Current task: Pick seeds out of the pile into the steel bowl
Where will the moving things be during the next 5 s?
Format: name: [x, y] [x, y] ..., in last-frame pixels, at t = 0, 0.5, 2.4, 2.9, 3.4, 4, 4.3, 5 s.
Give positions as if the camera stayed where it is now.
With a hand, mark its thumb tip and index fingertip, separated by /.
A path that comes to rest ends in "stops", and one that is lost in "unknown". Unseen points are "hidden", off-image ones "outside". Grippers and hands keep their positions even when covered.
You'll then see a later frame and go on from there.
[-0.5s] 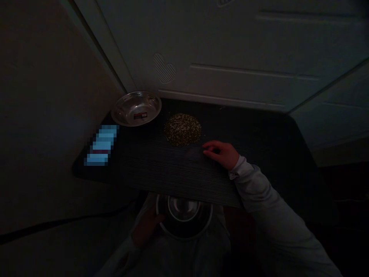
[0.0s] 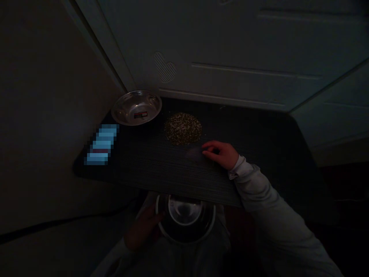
translucent plastic scraper: [195, 154] [193, 157] [192, 158] [188, 166] [187, 170] [185, 173] [185, 175] [183, 178]
right hand: [204, 153]/[201, 149] [202, 157]/[200, 152] [201, 160]/[197, 154] [195, 169]/[192, 164] [194, 173]/[190, 168] [194, 177]/[190, 171] [192, 180]/[189, 173] [191, 185]/[187, 177]

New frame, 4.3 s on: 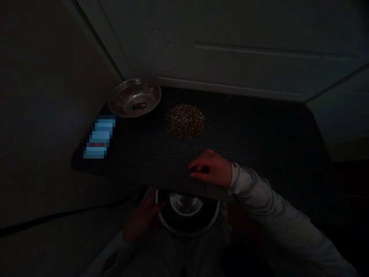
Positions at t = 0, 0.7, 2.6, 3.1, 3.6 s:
translucent plastic scraper: [184, 172] [182, 175] [209, 138] [205, 139] [202, 138]
right hand: [192, 178]/[189, 170] [190, 182]/[187, 174] [218, 138]/[213, 132] [213, 141]/[210, 135] [209, 139]/[206, 132]

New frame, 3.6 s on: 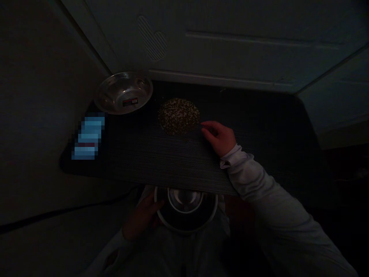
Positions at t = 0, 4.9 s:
steel bowl: [186, 207] [176, 202]
translucent plastic scraper: [195, 131] [182, 147]
left hand: [167, 201]/[168, 194] [155, 195]/[160, 183]
right hand: [203, 131]/[200, 125] [190, 148]/[188, 143]

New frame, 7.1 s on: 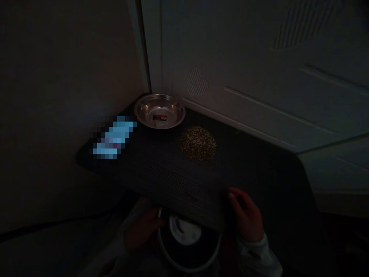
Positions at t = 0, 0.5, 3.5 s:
translucent plastic scraper: [222, 195] [215, 197] [201, 199]
right hand: [228, 196]/[227, 190] [224, 200]/[222, 193] [210, 207]/[207, 200]

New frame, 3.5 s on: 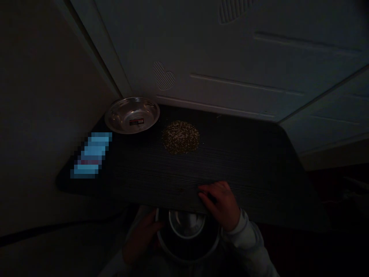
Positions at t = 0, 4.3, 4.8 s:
translucent plastic scraper: [191, 191] [184, 176] [183, 179]
right hand: [201, 196]/[197, 190] [195, 181]/[189, 172] [194, 182]/[189, 175]

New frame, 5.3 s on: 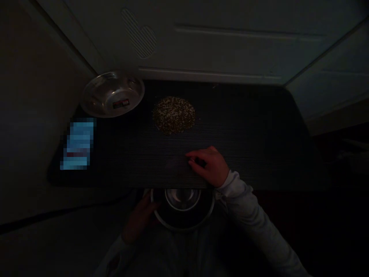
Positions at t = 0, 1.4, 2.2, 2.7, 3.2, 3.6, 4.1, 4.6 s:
translucent plastic scraper: [178, 162] [179, 165] [179, 166] [179, 166] [189, 150] [186, 151] [185, 152] [183, 155]
right hand: [191, 164]/[186, 157] [193, 166]/[186, 160] [193, 166]/[187, 160] [192, 167]/[187, 160] [202, 152]/[198, 144] [199, 155]/[193, 146] [198, 156]/[192, 146] [196, 158]/[189, 150]

